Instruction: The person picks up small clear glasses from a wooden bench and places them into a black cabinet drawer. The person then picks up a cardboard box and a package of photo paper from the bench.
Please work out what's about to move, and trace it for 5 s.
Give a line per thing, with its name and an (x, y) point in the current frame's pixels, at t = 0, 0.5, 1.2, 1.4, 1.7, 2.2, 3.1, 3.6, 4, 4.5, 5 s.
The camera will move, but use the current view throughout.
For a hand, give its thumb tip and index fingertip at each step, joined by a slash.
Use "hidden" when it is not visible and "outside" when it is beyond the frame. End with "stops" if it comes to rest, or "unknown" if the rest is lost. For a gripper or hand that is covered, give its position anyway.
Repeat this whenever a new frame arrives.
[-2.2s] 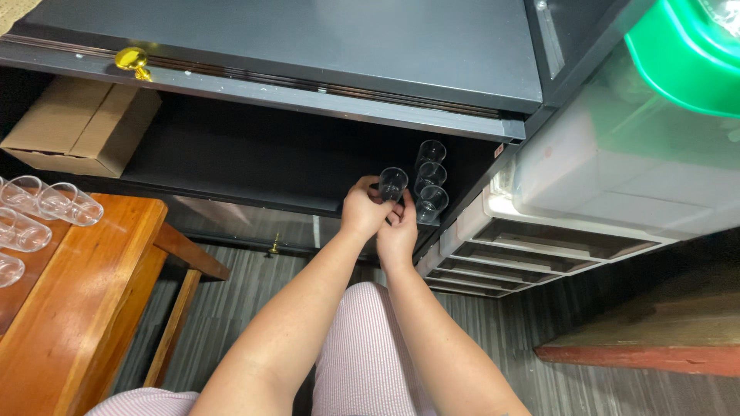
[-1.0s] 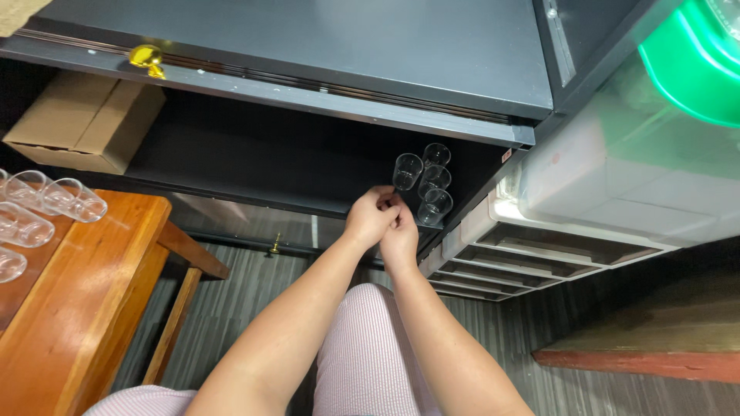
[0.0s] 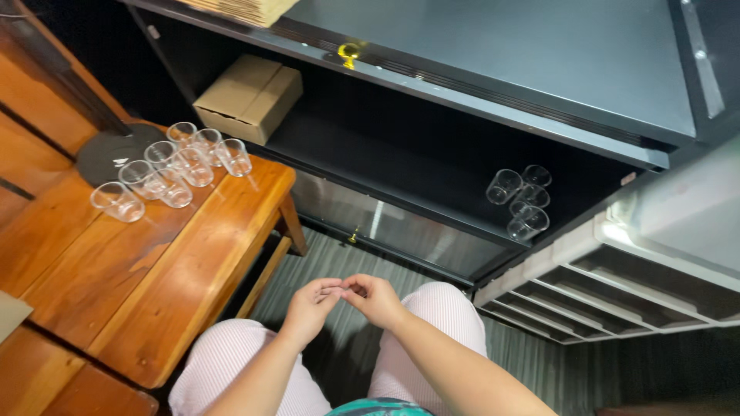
left hand: (340, 293)/(341, 283) (342, 297)/(340, 297) (340, 297)/(338, 300) (339, 298)/(337, 298) (338, 298)/(338, 297) (337, 291)/(335, 290) (189, 210)/(179, 207) (183, 214)/(160, 197) (187, 214)/(163, 192) (197, 211)/(166, 199) (196, 209)/(162, 194)
right hand: (341, 294)/(340, 290) (345, 294)/(336, 296) (346, 296)/(336, 297) (344, 294)/(334, 296) (345, 294)/(335, 295) (344, 291)/(333, 287) (219, 225)/(215, 212) (198, 215)/(200, 188) (196, 216)/(197, 184) (192, 213)/(199, 188) (192, 212)/(194, 191)

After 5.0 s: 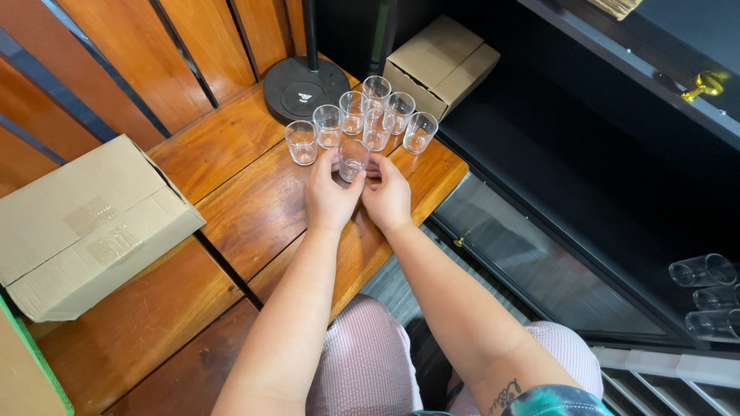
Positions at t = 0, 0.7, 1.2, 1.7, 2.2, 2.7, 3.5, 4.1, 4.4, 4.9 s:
small clear glass: (351, 162) (394, 178) (584, 255) (674, 296) (692, 295) (701, 290) (711, 283) (712, 277) (709, 277) (704, 277)
left hand: (363, 176)/(340, 150) (405, 193)/(380, 168) (578, 274)/(568, 239) (670, 316)/(660, 280) (682, 313)/(672, 279) (680, 302)/(663, 276) (696, 302)/(678, 276) (689, 297)/(675, 271) (684, 297)/(672, 273) (668, 299)/(659, 278)
right hand: (358, 177)/(365, 156) (393, 197)/(408, 171) (559, 265)/(591, 253) (632, 303)/(673, 299) (646, 309)/(689, 304) (641, 306)/(692, 303) (648, 298)/(704, 294) (659, 306)/(707, 288) (651, 301)/(699, 288) (627, 301)/(668, 289)

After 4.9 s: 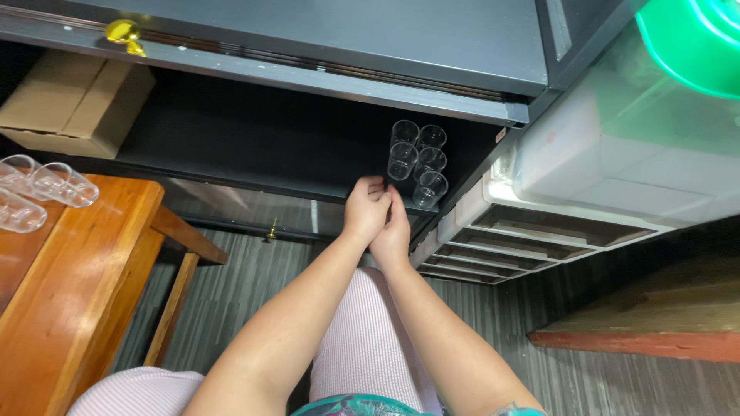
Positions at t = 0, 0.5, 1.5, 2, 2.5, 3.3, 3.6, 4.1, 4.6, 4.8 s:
left hand: (389, 194)/(382, 178) (312, 217)/(307, 204) (71, 350)/(77, 341) (59, 375)/(55, 369) (66, 380)/(62, 377) outside outside outside outside outside
right hand: (367, 214)/(391, 184) (294, 244)/(306, 207) (78, 340)/(58, 322) (16, 381)/outside (15, 391)/outside (19, 387)/(6, 344) (16, 380)/(10, 353) (35, 391)/(22, 344) (39, 395)/(28, 347) (49, 391)/(41, 344)

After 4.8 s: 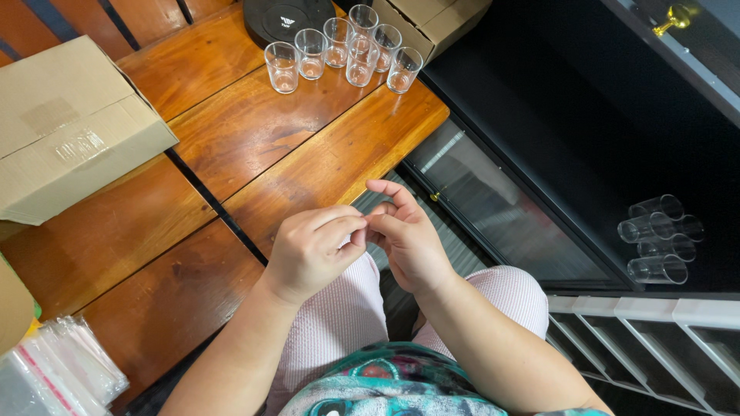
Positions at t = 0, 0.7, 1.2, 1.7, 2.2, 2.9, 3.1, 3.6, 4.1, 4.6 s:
left hand: (360, 220)/(363, 230) (355, 210)/(356, 217) (309, 164)/(307, 170) (380, 189)/(376, 166) (386, 196)/(380, 181) (382, 193)/(381, 190) (378, 197)/(379, 196) (343, 163)/(339, 165) (264, 136)/(268, 132) (262, 81)/(257, 73)
right hand: (365, 220)/(368, 182) (403, 187)/(401, 170) (418, 179)/(416, 166) (389, 171)/(402, 155) (391, 171)/(403, 157) (387, 180)/(395, 168) (384, 184)/(390, 173) (382, 205)/(403, 168) (377, 197)/(379, 194) (341, 125)/(337, 149)

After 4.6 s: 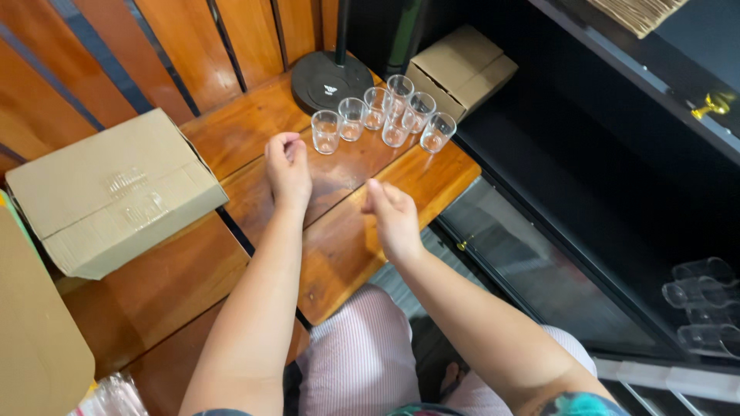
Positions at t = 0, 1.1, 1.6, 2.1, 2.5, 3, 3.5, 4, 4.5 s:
small clear glass: (325, 132) (341, 154) (481, 202) (654, 296) (701, 325) (690, 317) (690, 313) (689, 312) (683, 313)
left hand: (298, 143)/(294, 136) (347, 172)/(327, 142) (476, 220)/(464, 185) (635, 307)/(624, 271) (684, 336)/(670, 302) (677, 330)/(664, 298) (679, 327)/(666, 295) (670, 326)/(653, 291) (607, 315)/(591, 310)
right hand: (372, 188)/(367, 210) (340, 170)/(357, 150) (465, 219)/(489, 202) (617, 300)/(648, 296) (662, 324)/(693, 324) (645, 319)/(674, 321) (650, 318)/(673, 321) (638, 319)/(660, 320) (594, 310)/(613, 299)

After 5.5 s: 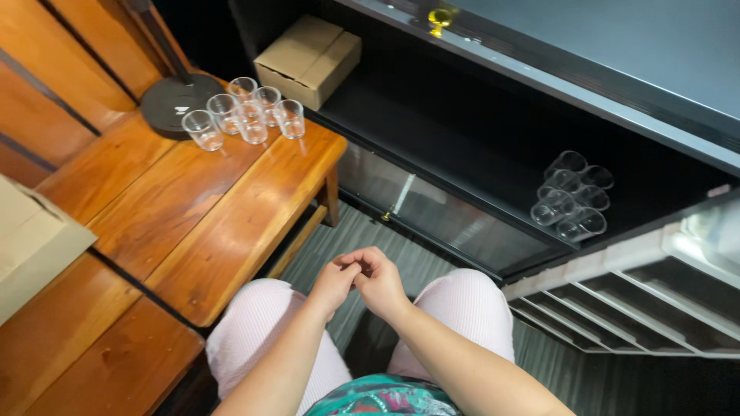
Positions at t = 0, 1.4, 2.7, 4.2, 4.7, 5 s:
small clear glass: (290, 119) (290, 119) (324, 133) (521, 192) (522, 189) (525, 186)
left hand: (364, 266)/(366, 261) (315, 162)/(313, 155) (328, 156)/(313, 130) (505, 212)/(504, 183) (508, 206)/(501, 190) (513, 206)/(507, 188)
right hand: (358, 277)/(343, 260) (325, 168)/(325, 154) (330, 151)/(343, 127) (508, 218)/(528, 197) (501, 219)/(507, 202) (503, 213)/(510, 199)

